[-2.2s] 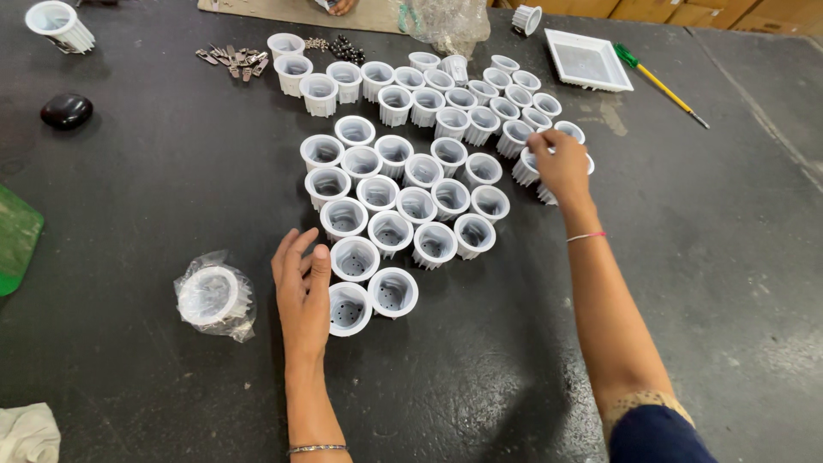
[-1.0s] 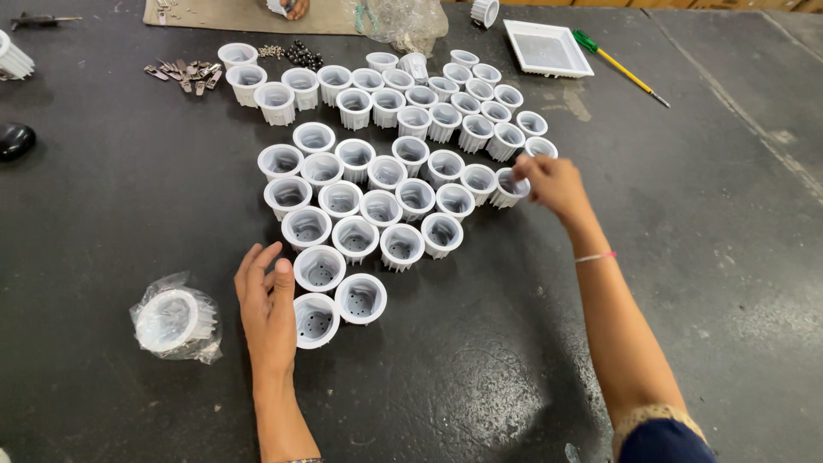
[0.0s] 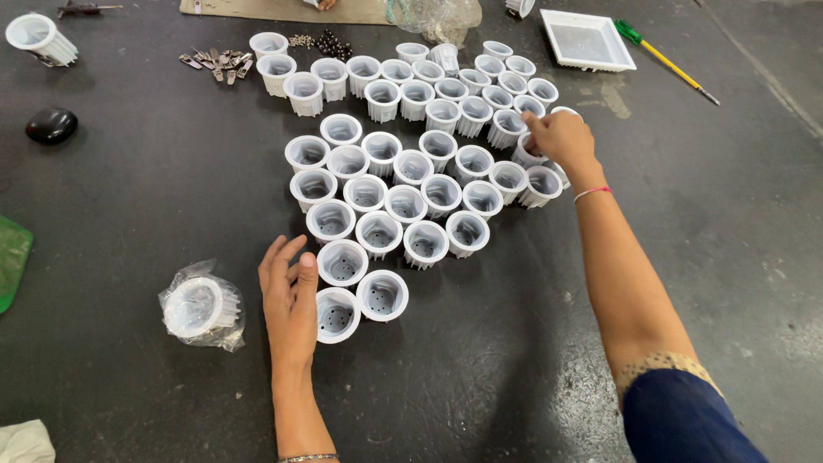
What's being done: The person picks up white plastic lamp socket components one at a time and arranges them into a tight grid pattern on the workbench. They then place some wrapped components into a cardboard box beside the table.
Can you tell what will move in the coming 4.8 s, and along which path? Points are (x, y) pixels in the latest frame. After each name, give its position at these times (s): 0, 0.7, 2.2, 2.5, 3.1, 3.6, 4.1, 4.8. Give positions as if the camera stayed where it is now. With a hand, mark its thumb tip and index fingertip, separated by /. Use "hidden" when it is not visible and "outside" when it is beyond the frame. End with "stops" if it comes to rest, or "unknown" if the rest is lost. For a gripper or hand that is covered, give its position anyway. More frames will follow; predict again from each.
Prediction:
right hand: (525, 117)/(536, 144) (509, 94)/(523, 110) (528, 58)/(538, 76) (513, 58)/(527, 88) (516, 43)/(530, 57) (490, 44)/(506, 45) (486, 46)/(500, 52) (484, 58)/(497, 61)

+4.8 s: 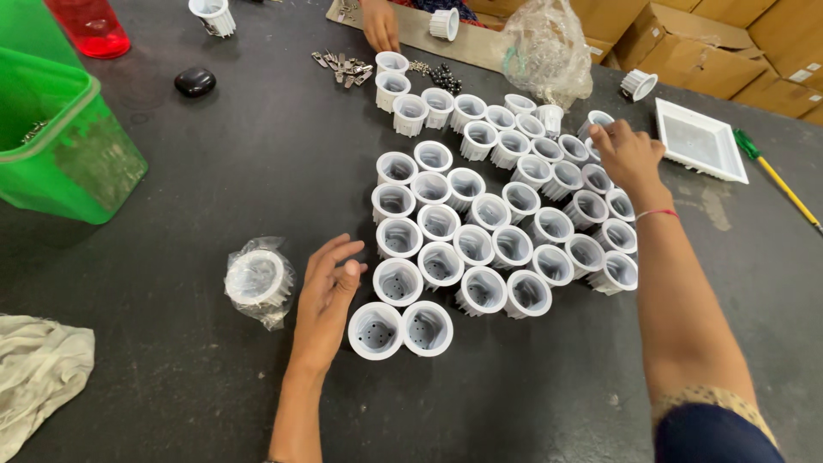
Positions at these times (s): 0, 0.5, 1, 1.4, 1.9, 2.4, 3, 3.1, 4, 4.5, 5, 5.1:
left hand: (353, 265)/(361, 247) (361, 265)/(366, 246) (361, 260)/(368, 244) (363, 261)/(372, 244) (368, 261)/(373, 244) (373, 262)/(376, 245) (378, 266)/(376, 247) (380, 266)/(377, 247) (379, 270)/(373, 250) (376, 274)/(366, 252) stops
right hand: (585, 128)/(596, 135) (568, 135)/(585, 135) (545, 134)/(564, 138) (542, 126)/(560, 135) (529, 124)/(541, 141) (511, 113)/(523, 135) (490, 83)/(508, 94) (485, 90)/(506, 98) (520, 96)/(539, 90) (515, 92)/(548, 77) (546, 112)/(555, 123) (541, 117)/(551, 132)

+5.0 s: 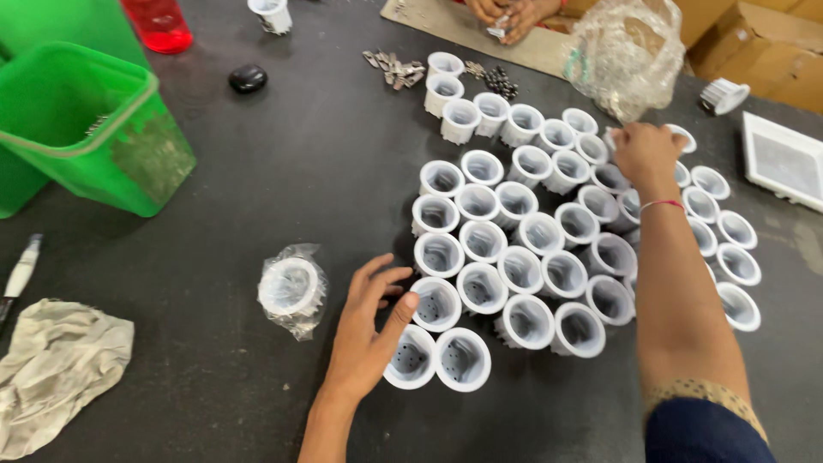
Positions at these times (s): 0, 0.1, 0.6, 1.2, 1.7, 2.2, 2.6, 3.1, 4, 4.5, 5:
left hand: (414, 296)/(406, 272) (412, 296)/(406, 273) (405, 299)/(403, 274) (408, 299)/(411, 282) (419, 299)/(421, 279) (421, 296)/(422, 276) (424, 298)/(425, 279) stops
right hand: (609, 123)/(618, 135) (602, 129)/(612, 145) (610, 118)/(629, 124) (632, 132)/(642, 149) (580, 102)/(595, 104) (592, 79)/(597, 106) (579, 83)/(578, 110) (554, 124)/(580, 116) (518, 107)/(540, 101) (472, 102)/(499, 88) (448, 105)/(467, 89)

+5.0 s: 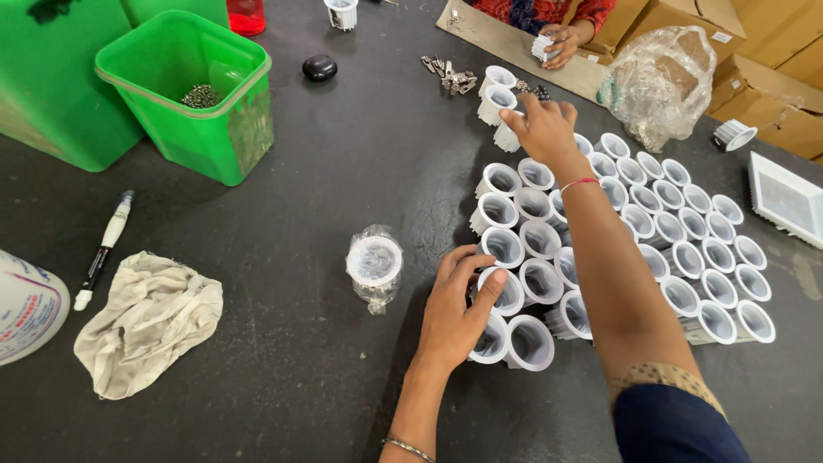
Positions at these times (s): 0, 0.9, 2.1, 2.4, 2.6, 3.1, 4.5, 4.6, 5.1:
left hand: (503, 274)/(492, 262) (506, 273)/(496, 260) (502, 272)/(490, 262) (504, 272)/(493, 262) (504, 273)/(493, 262) (503, 272)/(494, 259) (457, 263)/(448, 253) stops
right hand: (502, 111)/(517, 99) (483, 109)/(512, 96) (359, 164)/(361, 87) (348, 149)/(373, 75) (349, 138)/(377, 64) (492, 85)/(552, 53) (796, 171)/(782, 185) (708, 280)/(698, 275) outside

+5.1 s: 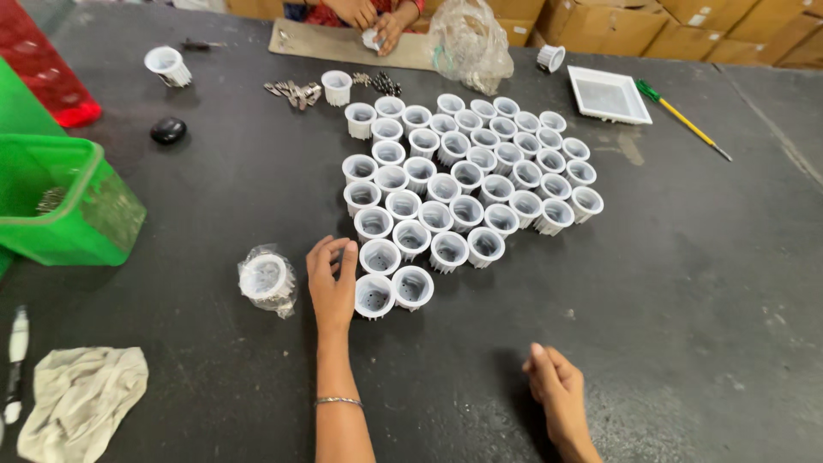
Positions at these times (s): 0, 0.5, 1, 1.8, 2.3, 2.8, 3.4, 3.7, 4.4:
white socket wrapped in clear plastic: (266, 279) (266, 279) (266, 279) (266, 279) (266, 279) (266, 279) (266, 279) (264, 266) (351, 280)
white plastic lamp socket: (373, 296) (373, 296) (377, 276) (359, 214) (370, 220) stops
white plastic lamp socket: (411, 287) (411, 287) (412, 274) (395, 218) (410, 221) stops
white plastic lamp socket: (449, 251) (449, 251) (449, 251) (449, 251) (449, 251) (446, 224) (451, 217) stops
white plastic lamp socket: (485, 247) (485, 247) (485, 247) (485, 247) (485, 247) (483, 228) (483, 219) stops
left hand: (350, 246)/(346, 242) (361, 276)/(319, 248) (428, 286)/(378, 238) (408, 231)/(383, 195) (439, 260)/(381, 229) (489, 234)/(436, 202) (448, 269)/(404, 241) (299, 260)/(225, 256) (362, 286)/(324, 263)
right hand: (537, 350)/(528, 371) (527, 307)/(524, 311) (514, 296)/(511, 299) (508, 300)/(505, 303) (507, 299)/(504, 303) (505, 298)/(501, 300) (507, 290)/(504, 293) (508, 290)/(505, 291) (503, 295)/(501, 296)

